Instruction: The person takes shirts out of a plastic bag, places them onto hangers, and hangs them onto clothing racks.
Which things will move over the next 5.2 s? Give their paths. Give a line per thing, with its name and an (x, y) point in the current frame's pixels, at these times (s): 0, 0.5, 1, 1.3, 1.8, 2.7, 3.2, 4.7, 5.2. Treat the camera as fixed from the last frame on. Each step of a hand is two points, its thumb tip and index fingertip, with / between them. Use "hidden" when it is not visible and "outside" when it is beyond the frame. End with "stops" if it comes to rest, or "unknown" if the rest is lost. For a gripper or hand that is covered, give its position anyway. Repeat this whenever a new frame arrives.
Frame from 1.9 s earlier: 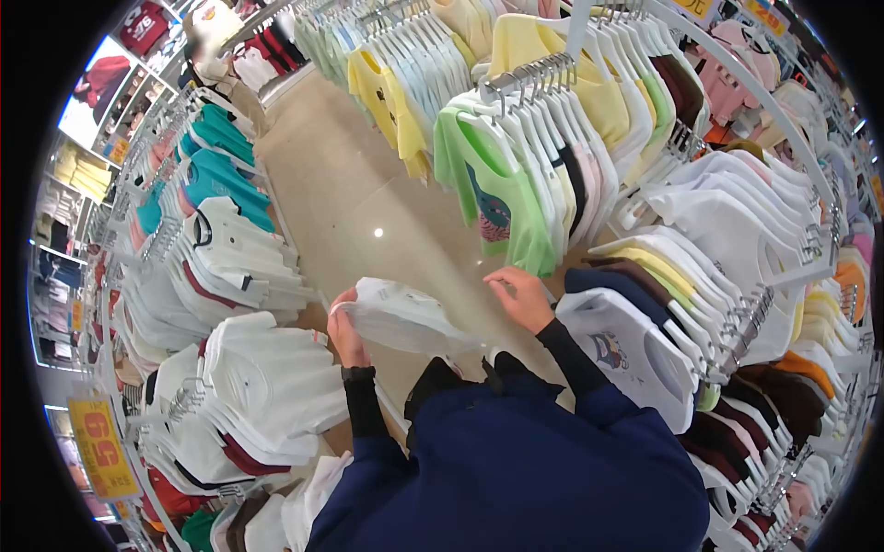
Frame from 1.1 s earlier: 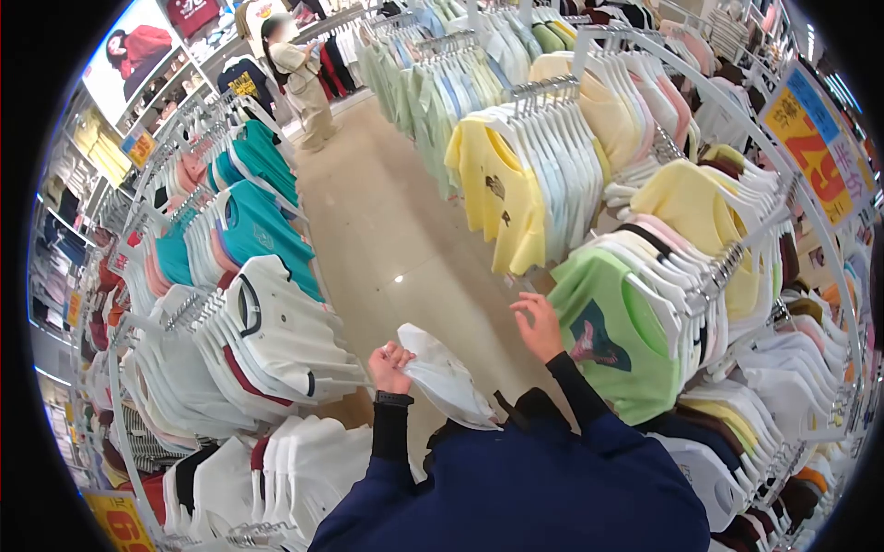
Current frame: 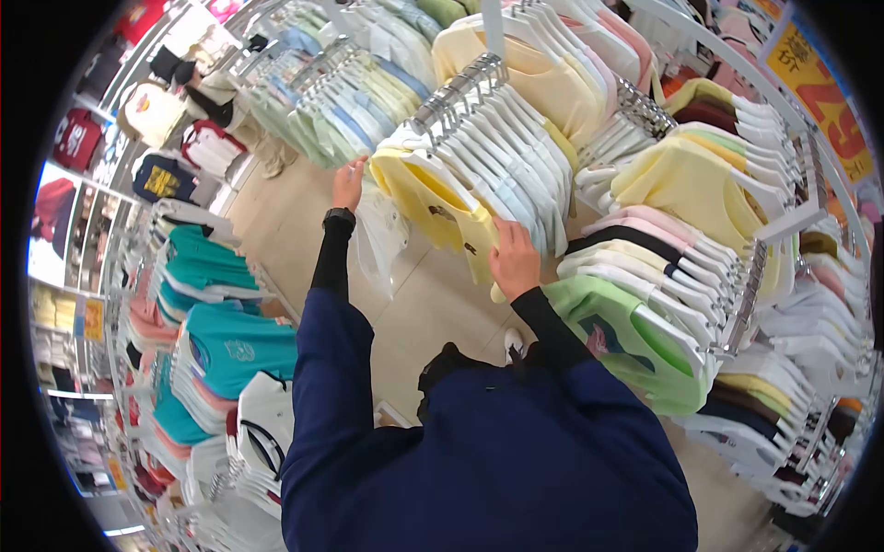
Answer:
white translucent plastic bag: (378, 237) (382, 238) (359, 264) (354, 297) (323, 327) (304, 368) (305, 356) (316, 385) (318, 362)
yellow BEAR T-shirt: (439, 214) (451, 222) (458, 248) (451, 261) (430, 268) (424, 278) (408, 267) stops
left hand: (360, 162)/(365, 158) (371, 169)/(379, 156) (383, 232)/(387, 224) (373, 265)/(375, 262) (312, 273)/(313, 276) (335, 351)/(348, 335) (335, 312)/(335, 325) (348, 371)/(349, 363) (345, 338)/(348, 338)
right hand: (496, 249)/(498, 221) (480, 256)/(491, 251) (469, 302)/(480, 298) (436, 331)/(449, 323) (434, 375)/(439, 366) (384, 347)/(369, 317) (376, 363)/(376, 343) (381, 365)/(378, 353) (357, 351)/(362, 350)

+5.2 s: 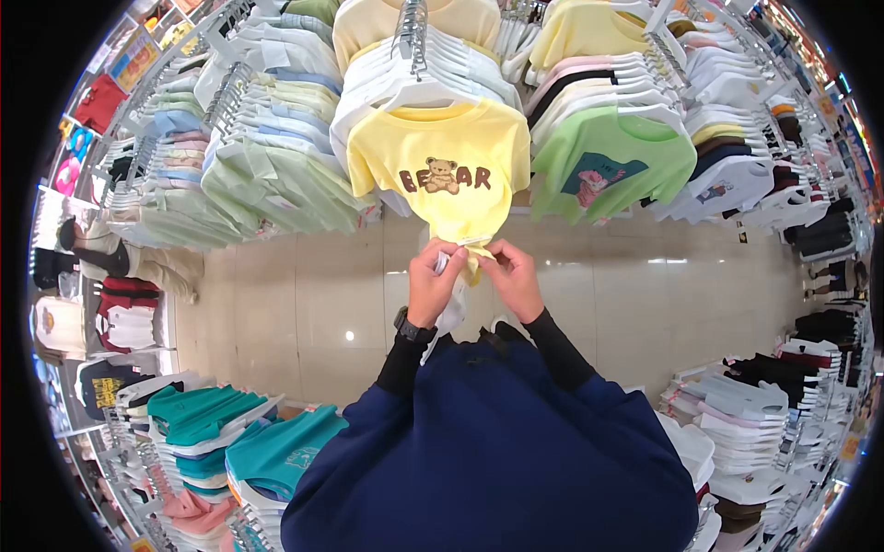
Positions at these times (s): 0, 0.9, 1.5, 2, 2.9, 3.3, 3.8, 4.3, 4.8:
white translucent plastic bag: (447, 312) (416, 321) (409, 332) (417, 326) (420, 309) (413, 308) (377, 343) (293, 212) (329, 203)
yellow BEAR T-shirt: (445, 177) (437, 184) (432, 192) (448, 212) (448, 193) (469, 188) (439, 184) (406, 150) (402, 157)
left hand: (463, 254)/(462, 256) (448, 256)/(447, 250) (446, 280)/(445, 279) (415, 271)/(412, 263) (407, 242)/(415, 244) (368, 270)/(365, 271) (369, 278)/(358, 270) (337, 147)/(324, 132) (338, 162)/(334, 157)
right hand: (479, 261)/(481, 260) (480, 243)/(490, 254) (476, 246)/(486, 259) (584, 220)/(550, 202) (589, 222)/(592, 229) (603, 255)/(607, 256) (533, 232)/(535, 232) (382, 98)/(387, 99) (374, 107)/(376, 117)

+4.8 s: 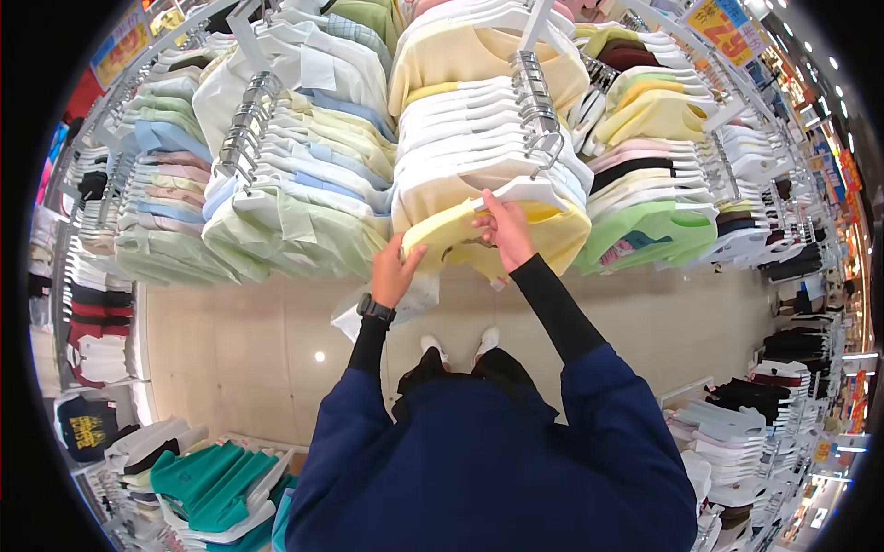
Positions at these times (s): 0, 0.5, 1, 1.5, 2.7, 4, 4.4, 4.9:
white translucent plastic bag: (412, 298) (404, 318) (371, 350) (428, 346) (744, 357) (795, 305) (798, 300) (814, 281)
yellow BEAR T-shirt: (483, 240) (460, 262) (456, 282) (508, 328) (704, 353) (782, 331) (795, 323) (807, 310)
white plastic hanger: (525, 189) (519, 196) (501, 183) (518, 178) hidden hidden hidden hidden
left hand: (423, 248)/(411, 236) (371, 285)/(373, 284) (453, 295)/(449, 292) (535, 333)/(538, 328) (755, 352)/(755, 349) (793, 300)/(794, 301) (804, 295)/(802, 295) (820, 288)/(818, 285)
right hand: (486, 194)/(478, 202) (488, 201)/(477, 208) (482, 187)/(467, 189) (532, 342)/(534, 310) (695, 370)/(701, 369) (802, 348)/(800, 348) (812, 340)/(810, 341) (822, 327)/(818, 325)

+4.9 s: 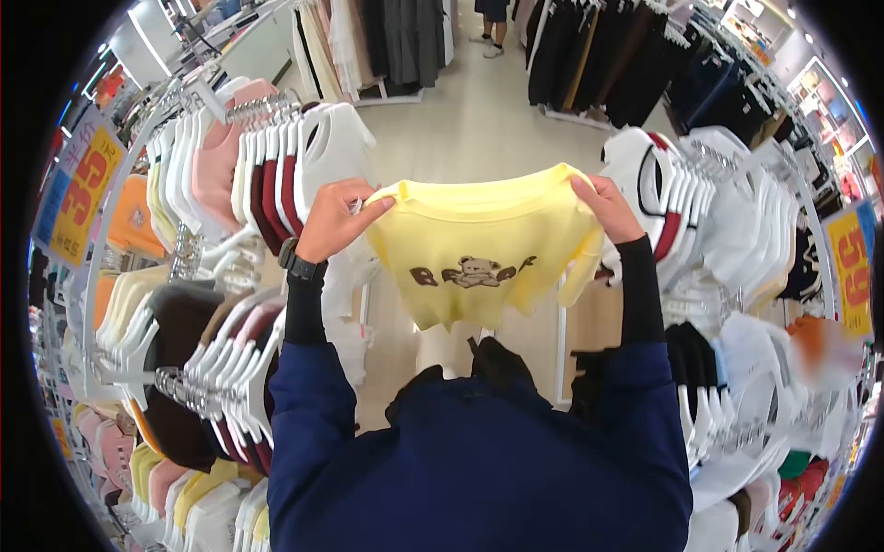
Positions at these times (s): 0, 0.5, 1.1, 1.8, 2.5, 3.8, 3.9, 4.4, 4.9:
white translucent plastic bag: (348, 283) (409, 148) (413, 72) (351, 49) (312, 57) (196, 109) (199, 106) (168, 126) (142, 170)
yellow BEAR T-shirt: (478, 251) (474, 105) (413, 47) (348, 31) (303, 41) (181, 96) (175, 103) (147, 136) (135, 177)
left hand: (388, 203)/(380, 201) (417, 91)/(423, 106) (410, 45)/(412, 54) (347, 31)/(348, 38) (298, 58)/(294, 60) (178, 119)/(178, 122) (176, 122)/(175, 125) (155, 133)/(156, 140) (125, 189)/(128, 189)
right hand: (575, 180)/(557, 189) (511, 67)/(503, 83) (415, 42)/(421, 45) (352, 27)/(346, 23) (296, 30)/(296, 31) (172, 85)/(173, 91) (161, 94)/(164, 99) (129, 138)/(132, 144) (128, 177)/(131, 190)

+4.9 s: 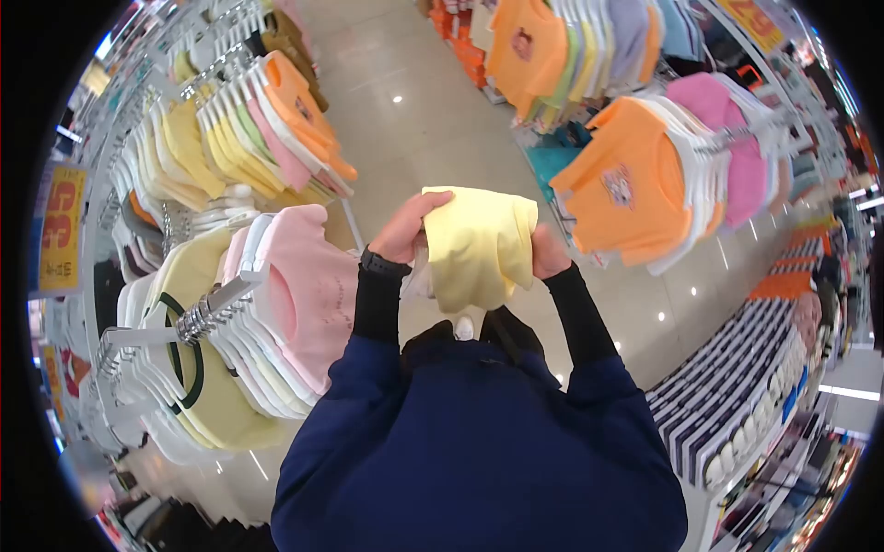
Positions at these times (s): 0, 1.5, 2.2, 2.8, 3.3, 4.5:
white translucent plastic bag: (418, 283) (392, 42) outside outside outside outside
yellow BEAR T-shirt: (478, 247) (408, 23) outside outside outside outside
left hand: (445, 192)/(459, 200) (388, 12)/(395, 14) outside outside outside outside
right hand: (524, 223)/(491, 209) (427, 16)/(424, 19) outside outside outside outside

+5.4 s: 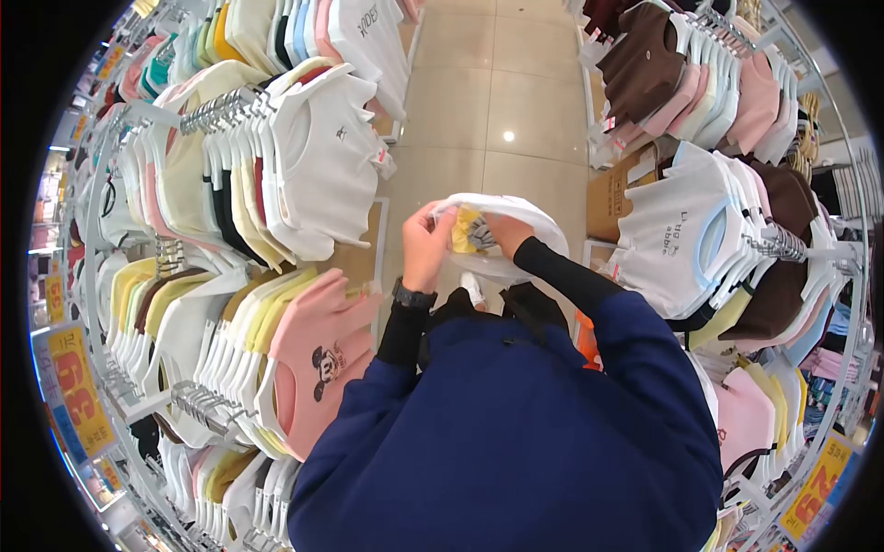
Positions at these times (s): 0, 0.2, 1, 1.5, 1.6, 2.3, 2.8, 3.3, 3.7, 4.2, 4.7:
white translucent plastic bag: (500, 243) (503, 209) (568, 79) (554, 42) (549, 26) outside outside (469, 42) (470, 39) (458, 101) (449, 125)
yellow BEAR T-shirt: (464, 230) hidden hidden hidden hidden (464, 1) (457, 14) (448, 31) (438, 49) hidden hidden
light blue-gray shirt: (482, 236) (485, 206) (598, 8) outside outside outside outside (416, 8) (399, 10) (392, 65) (422, 93)
left hand: (452, 209)/(459, 206) (441, 164)/(450, 162) (506, 18)/(530, 36) outside outside outside outside (378, 34)/(374, 48) (439, 15)/(410, 25) (368, 114)/(364, 115) (385, 65)/(379, 71)
right hand: (493, 229)/(488, 218) (513, 203)/(500, 191) (615, 31)/(612, 17) outside outside outside outside outside outside/(363, 4) (381, 18)/(381, 34) (398, 87)/(370, 88)

